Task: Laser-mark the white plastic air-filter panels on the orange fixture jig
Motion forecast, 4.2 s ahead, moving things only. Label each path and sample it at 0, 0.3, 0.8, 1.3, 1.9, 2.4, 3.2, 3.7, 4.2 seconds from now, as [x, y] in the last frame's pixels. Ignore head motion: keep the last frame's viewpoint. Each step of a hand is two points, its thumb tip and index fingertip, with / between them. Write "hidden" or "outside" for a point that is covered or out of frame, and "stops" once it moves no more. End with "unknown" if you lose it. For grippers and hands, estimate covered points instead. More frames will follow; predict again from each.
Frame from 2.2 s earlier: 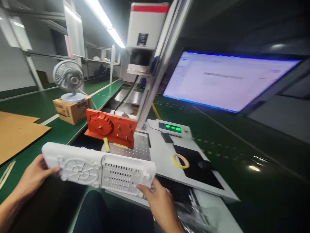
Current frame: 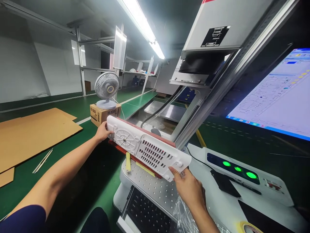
clear plastic bag: [186, 218] [184, 210] [197, 220] [218, 202] [212, 207] outside outside outside hidden
left hand: [114, 133]/[110, 124] [113, 133]/[110, 124] [114, 127]/[110, 114] [128, 121]/[124, 125] [127, 121]/[124, 125] [110, 132]/[109, 122] [82, 146]/[82, 143] [82, 145]/[82, 142] unknown
right hand: [172, 166]/[174, 168] [172, 161]/[175, 166] [180, 162]/[188, 161] [164, 149]/[168, 144] [164, 149]/[168, 142] [194, 178]/[197, 173] [172, 171]/[181, 168] [171, 170]/[176, 172] outside

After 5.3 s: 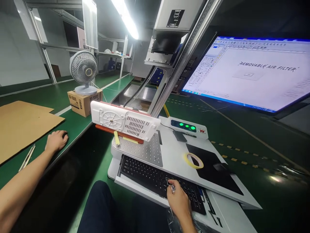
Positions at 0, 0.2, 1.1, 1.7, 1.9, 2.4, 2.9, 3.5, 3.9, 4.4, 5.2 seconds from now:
clear plastic bag: [174, 221] [175, 221] [175, 191] [174, 190] [174, 190] [174, 190] [175, 190] [175, 190] [175, 190] [184, 192] [159, 166]
left hand: [67, 134]/[66, 133] [67, 134]/[66, 133] [66, 134]/[66, 133] [67, 134]/[66, 134] [67, 134]/[66, 133] [67, 135]/[66, 133] [67, 134]/[66, 133] [67, 135]/[66, 133] [67, 135]/[66, 133] [66, 135]/[67, 134] [103, 113]/[93, 107]
right hand: [171, 185]/[169, 182] [169, 184]/[170, 184] [168, 182]/[169, 188] [168, 182]/[169, 188] [168, 182]/[169, 188] [169, 182]/[169, 188] [169, 182]/[169, 188] [170, 182]/[169, 188] [169, 182]/[169, 187] [174, 182]/[175, 189] [151, 130]/[154, 128]

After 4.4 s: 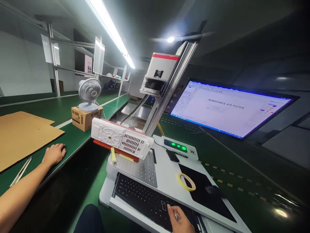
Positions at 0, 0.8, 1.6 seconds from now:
clear plastic bag: [177, 216] [153, 185] [151, 185]
left hand: [64, 148]/[64, 147] [103, 129]/[94, 122] [103, 130]/[98, 128]
right hand: [167, 204]/[168, 214] [145, 148]/[148, 147] [143, 149]/[144, 148]

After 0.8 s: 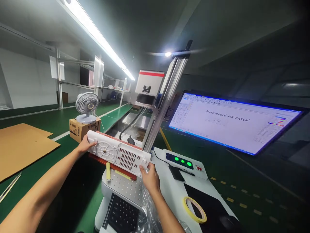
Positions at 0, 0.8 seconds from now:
left hand: [97, 142]/[90, 135] [97, 143]/[94, 141]

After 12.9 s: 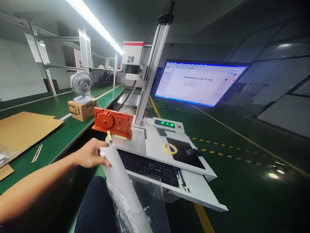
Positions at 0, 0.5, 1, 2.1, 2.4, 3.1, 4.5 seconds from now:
white plastic air-filter panel: [125, 191] [134, 150] [139, 126] [114, 160] [119, 153] [116, 124] [118, 124]
clear plastic bag: hidden hidden hidden [172, 174] [152, 178] [142, 149] [145, 150]

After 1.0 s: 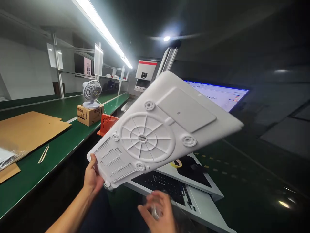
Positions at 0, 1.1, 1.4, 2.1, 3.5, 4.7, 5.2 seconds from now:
white plastic air-filter panel: [148, 136] [123, 168] [124, 161] [122, 131] [124, 131] [121, 129] [121, 129]
clear plastic bag: hidden [182, 188] [158, 191] [147, 159] [149, 160] hidden [163, 221]
left hand: [95, 153]/[100, 150] [86, 156]/[79, 150] unknown

